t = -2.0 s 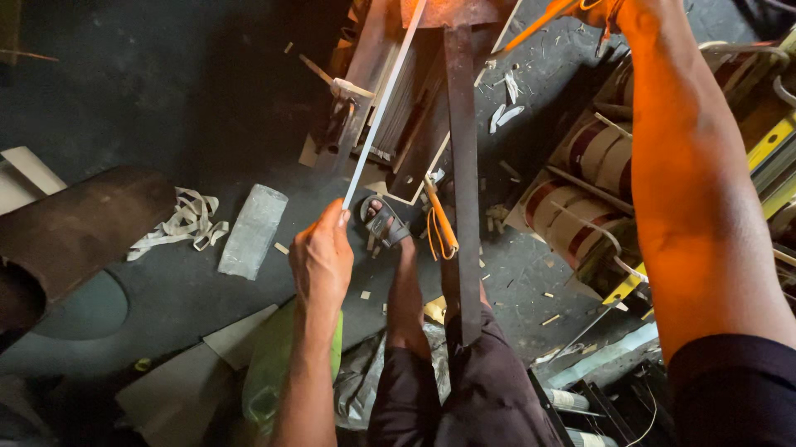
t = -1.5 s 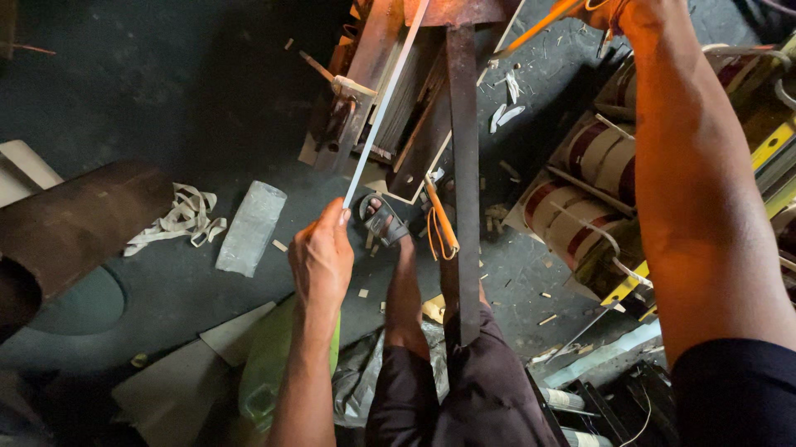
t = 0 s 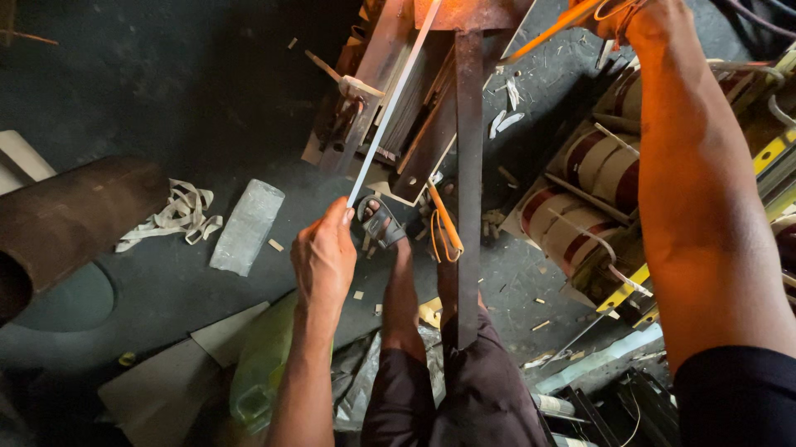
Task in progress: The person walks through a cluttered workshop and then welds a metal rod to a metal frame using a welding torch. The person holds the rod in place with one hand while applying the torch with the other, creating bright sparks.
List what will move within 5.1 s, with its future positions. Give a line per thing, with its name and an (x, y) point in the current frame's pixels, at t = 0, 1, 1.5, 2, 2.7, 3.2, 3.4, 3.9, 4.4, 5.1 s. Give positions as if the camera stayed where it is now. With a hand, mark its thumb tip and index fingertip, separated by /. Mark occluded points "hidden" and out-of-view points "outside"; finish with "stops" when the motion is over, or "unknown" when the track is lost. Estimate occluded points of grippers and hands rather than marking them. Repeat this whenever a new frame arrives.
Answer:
right hand: (572, 36)/(599, 17) (567, 18)/(598, 4) (558, 21)/(591, 5) (561, 19)/(596, 0) (571, 17)/outside (574, 17)/outside (574, 15)/outside (574, 15)/outside (576, 16)/outside (563, 15)/outside

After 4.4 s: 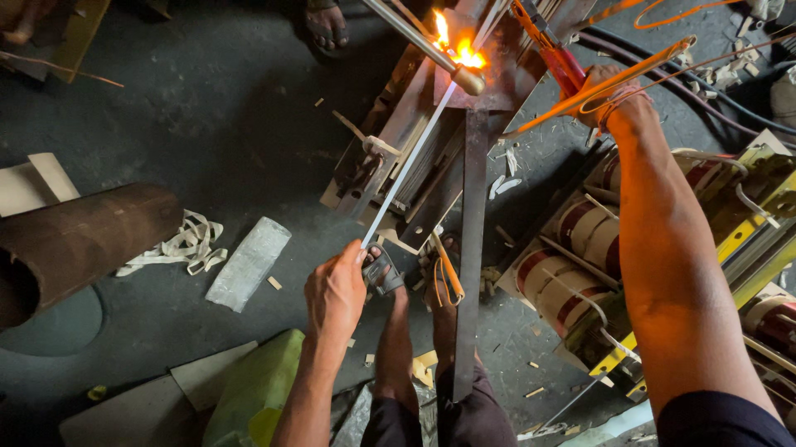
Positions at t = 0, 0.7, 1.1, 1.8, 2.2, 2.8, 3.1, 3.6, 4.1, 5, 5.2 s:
red-handled pliers: (555, 55) (556, 57) (552, 52) (552, 50) (553, 50) (553, 50) (554, 50) (553, 50) (553, 52) (565, 172) (533, 253)
right hand: (565, 111)/(598, 95) (555, 109)/(588, 89) (555, 109)/(582, 93) (553, 106)/(581, 96) (559, 103)/(583, 97) (562, 104)/(583, 102) (560, 104)/(582, 98) (561, 103)/(583, 101) (552, 99)/(571, 107) (548, 198)/(548, 215) (513, 276)/(511, 284)

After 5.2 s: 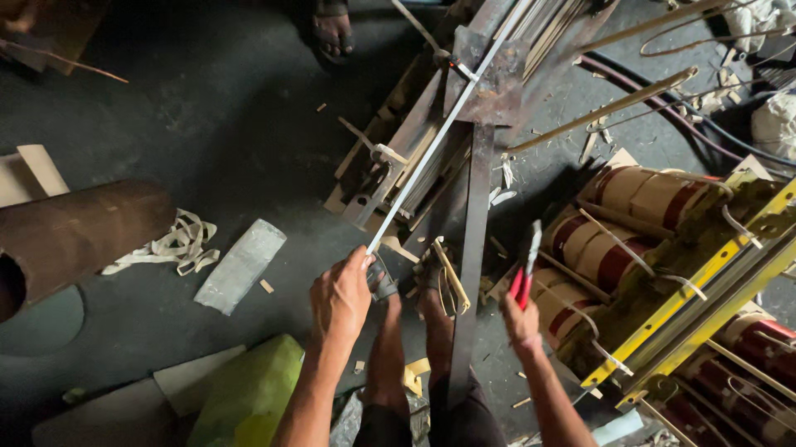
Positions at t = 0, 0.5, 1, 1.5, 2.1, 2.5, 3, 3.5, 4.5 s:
red-handled pliers: (526, 269) (499, 319) (489, 323) (489, 320) (502, 320) (515, 319) (516, 271) (507, 258) (564, 266)
long-handled square metal plate: (476, 215) (476, 215) (476, 215) (483, 210) (478, 200) (469, 193) (478, 187) (487, 193) (546, 190)
left hand: (365, 261)/(367, 255) (365, 258)/(367, 255) (368, 256)/(354, 237) (446, 357)/(451, 348) (451, 359)/(456, 345) (455, 342)/(441, 350) (476, 343)/(468, 334) (497, 356)/(483, 363) (441, 364)/(437, 360)
right hand: (506, 291)/(503, 299) (485, 334)/(483, 347) (474, 335)/(472, 344) (474, 331)/(471, 346) (482, 334)/(481, 353) (490, 338)/(494, 355) (472, 298)/(492, 285) (472, 292)/(502, 285) (575, 271)/(590, 260)

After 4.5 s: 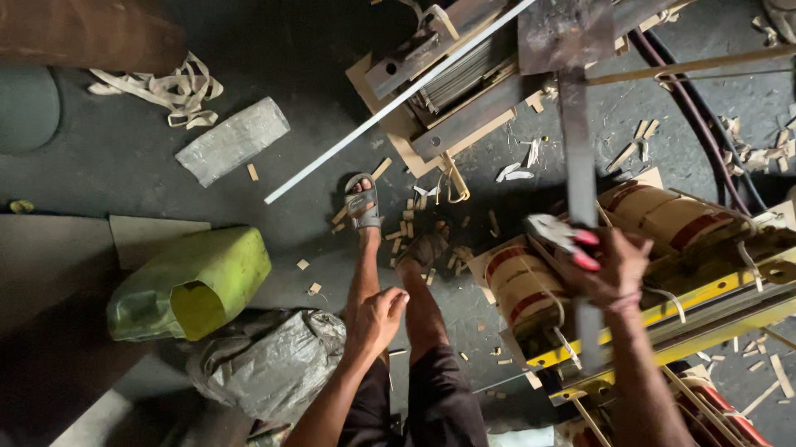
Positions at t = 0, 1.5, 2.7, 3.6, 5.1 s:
red-handled pliers: (567, 241) (494, 305) (468, 254) (481, 261) (602, 89)
long-handled square metal plate: (580, 161) (502, 217) (478, 178) (471, 175) (471, 175)
long silver metal rod: (410, 92) (410, 92) (410, 92) (424, 91) (430, 98)
left hand: (406, 296)/(403, 293) (433, 301)/(426, 294) (388, 269)/(385, 262) (359, 149)/(359, 132) (372, 153)/(368, 157)
right hand: (576, 249)/(596, 243) (493, 309)/(511, 298) (464, 273)/(486, 266) (469, 278)/(489, 286) (558, 160)/(556, 151)

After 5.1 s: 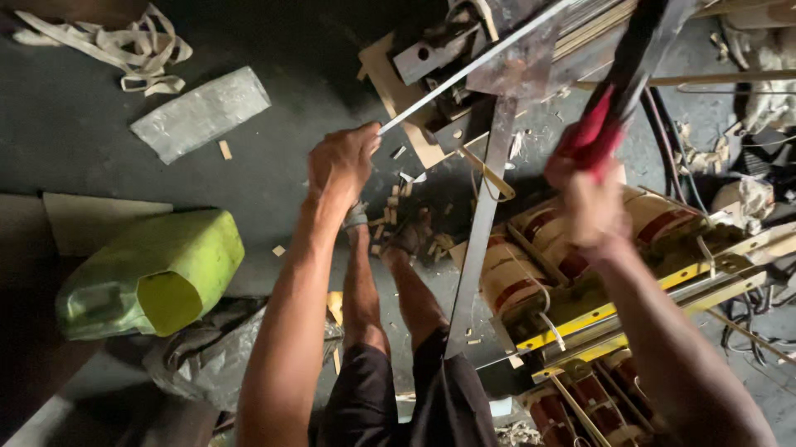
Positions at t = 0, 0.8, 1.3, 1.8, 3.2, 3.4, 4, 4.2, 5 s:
red-handled pliers: (618, 93) (520, 113) (525, 205) (528, 138) (579, 59) (546, 35) (567, 27) (564, 24) (551, 37)
left hand: (376, 138)/(371, 142) (374, 132)/(373, 138) (369, 129)/(372, 132) (369, 128)/(368, 133) (375, 126)/(374, 129) (375, 125)/(380, 118) (375, 132)/(383, 124) stops
right hand: (569, 158)/(566, 150) (518, 170)/(521, 191) (516, 244)/(510, 255) (522, 189)/(517, 200) (589, 40)/(643, 11) (583, 5)/(584, 14) (659, 28)/(616, 15) (693, 12)/outside (674, 28)/(642, 4)

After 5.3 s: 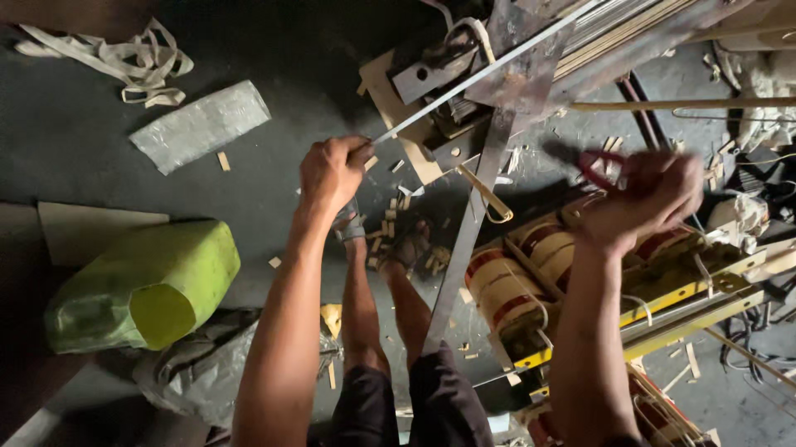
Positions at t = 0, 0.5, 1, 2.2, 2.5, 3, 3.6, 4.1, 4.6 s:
red-handled pliers: (597, 168) (449, 293) (456, 316) (454, 317) (458, 311) (630, 169) (614, 122) (586, 123) (580, 165)
left hand: (372, 143)/(370, 139) (369, 146)/(367, 154) (367, 144)/(359, 150) (371, 151)/(370, 155) (372, 149)/(373, 151) (372, 151)/(367, 156) (373, 149)/(370, 152) (372, 152)/(370, 157) (375, 152)/(372, 163)
right hand: (694, 171)/(651, 175) (425, 303)/(454, 285) (431, 325)/(461, 312) (436, 329)/(460, 317) (450, 320)/(466, 306) (737, 205)/(701, 193) (663, 172)/(635, 149) (554, 164)/(563, 168) (556, 213)/(560, 215)

